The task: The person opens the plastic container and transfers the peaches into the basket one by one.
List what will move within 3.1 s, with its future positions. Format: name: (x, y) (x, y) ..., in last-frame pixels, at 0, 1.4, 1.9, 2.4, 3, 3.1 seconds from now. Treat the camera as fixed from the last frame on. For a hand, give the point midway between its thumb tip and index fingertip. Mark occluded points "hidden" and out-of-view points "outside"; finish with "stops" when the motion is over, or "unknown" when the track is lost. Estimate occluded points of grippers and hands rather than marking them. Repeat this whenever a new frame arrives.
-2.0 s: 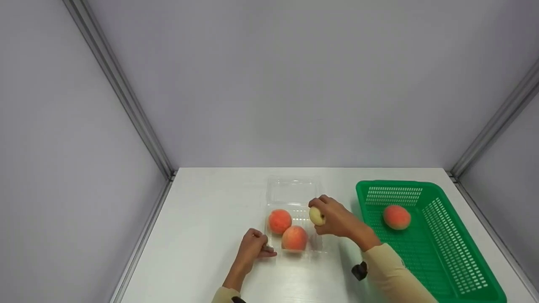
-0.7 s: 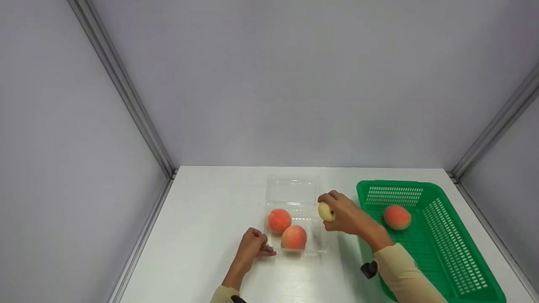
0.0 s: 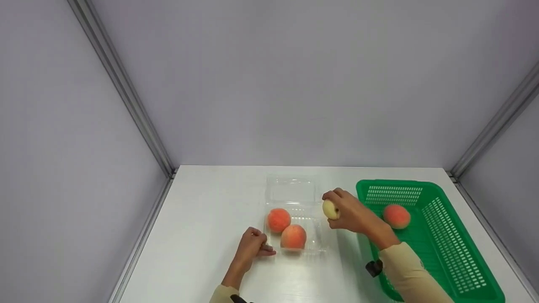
pale yellow peach: (335, 210) (348, 207) (352, 207) (356, 207) (363, 207) (363, 207)
right hand: (326, 209) (339, 206) (343, 206) (347, 206) (354, 205) (355, 205)

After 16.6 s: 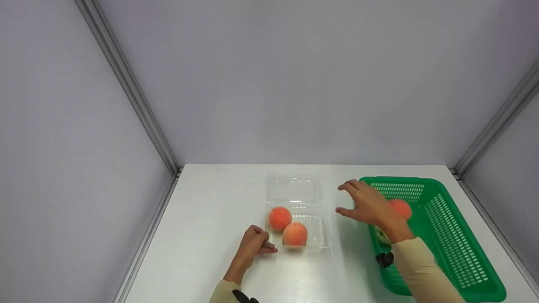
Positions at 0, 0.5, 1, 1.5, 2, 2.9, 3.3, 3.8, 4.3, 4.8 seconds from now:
right hand: (339, 198) (331, 200) (325, 201) (317, 204) (310, 207) (298, 211) (294, 213) (291, 219) (290, 224) (289, 227)

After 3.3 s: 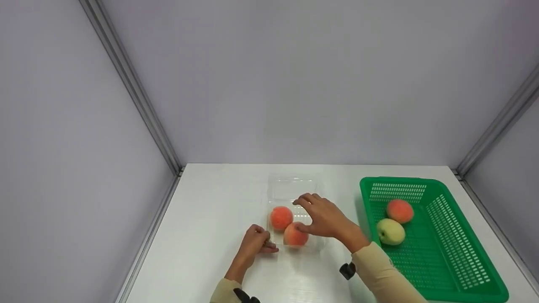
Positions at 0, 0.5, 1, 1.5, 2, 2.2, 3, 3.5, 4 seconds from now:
right hand: (295, 213) (293, 219) (292, 224) (291, 226) stops

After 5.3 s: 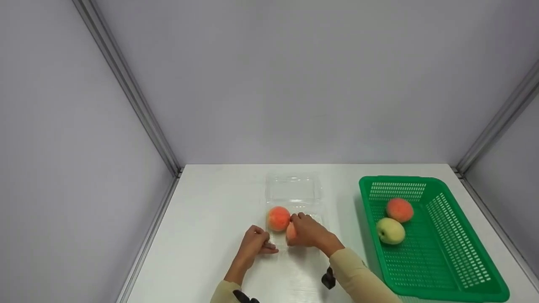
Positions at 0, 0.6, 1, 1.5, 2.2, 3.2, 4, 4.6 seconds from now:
light orange peach: (298, 233) (299, 233) (299, 233) (300, 232) (302, 229) (305, 224) (308, 219) (312, 216)
right hand: (292, 229) (292, 229) (292, 229) (293, 229) (297, 224) (298, 222) (300, 218) (304, 215)

